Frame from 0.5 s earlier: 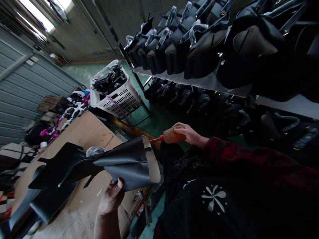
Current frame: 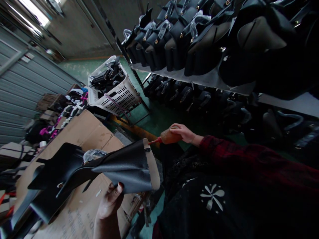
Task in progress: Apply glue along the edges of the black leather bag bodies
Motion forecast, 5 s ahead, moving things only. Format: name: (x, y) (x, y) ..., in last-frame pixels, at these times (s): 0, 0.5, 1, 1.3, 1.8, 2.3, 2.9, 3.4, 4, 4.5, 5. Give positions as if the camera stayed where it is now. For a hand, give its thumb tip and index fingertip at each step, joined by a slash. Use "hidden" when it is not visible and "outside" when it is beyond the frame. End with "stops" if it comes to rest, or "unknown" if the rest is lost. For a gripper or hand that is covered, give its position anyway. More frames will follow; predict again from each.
glue bottle with red nozzle: (168, 137) (170, 137) (170, 138) (169, 140) (168, 141) (167, 139) (170, 144) (169, 142) (172, 142) (172, 144) (172, 141)
left hand: (120, 183)/(125, 173) (121, 184)/(126, 173) (122, 186)/(126, 175) (122, 187)/(126, 174) (123, 187)/(126, 177) (124, 187)/(127, 174) (124, 188)/(126, 174) (126, 189)/(126, 174) (126, 190)/(123, 175) (125, 192)/(122, 178) (125, 194)/(121, 184)
right hand: (171, 131)/(170, 130) (173, 131)/(173, 131) (173, 133)/(173, 133) (173, 134)/(172, 133) (172, 135)/(171, 134) (170, 133)/(170, 134) (173, 137)/(173, 138) (172, 136)/(172, 135) (175, 136)/(173, 135) (173, 138)/(173, 138) (175, 135)/(174, 135)

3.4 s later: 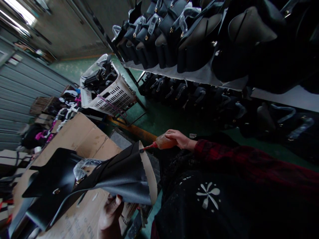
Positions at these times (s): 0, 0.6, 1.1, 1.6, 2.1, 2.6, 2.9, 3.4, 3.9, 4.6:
glue bottle with red nozzle: (163, 142) (166, 142) (166, 144) (167, 141) (169, 147) (168, 148) (171, 151) (165, 144) stops
left hand: (120, 193)/(121, 177) (120, 195)/(119, 179) (120, 196)/(117, 181) (120, 197)/(117, 187) (120, 197)/(117, 187) (121, 197)/(118, 183) (121, 197)/(119, 184) (120, 197)/(117, 183) (120, 196)/(119, 183) (119, 195)/(120, 186)
right hand: (166, 136)/(166, 135) (169, 136)/(168, 135) (167, 139)/(167, 138) (170, 135)/(169, 135) (170, 141)/(169, 140) (168, 141)/(168, 141) (171, 143)/(170, 143) (168, 139)/(167, 139) (167, 137)/(166, 138) (169, 139)/(168, 139)

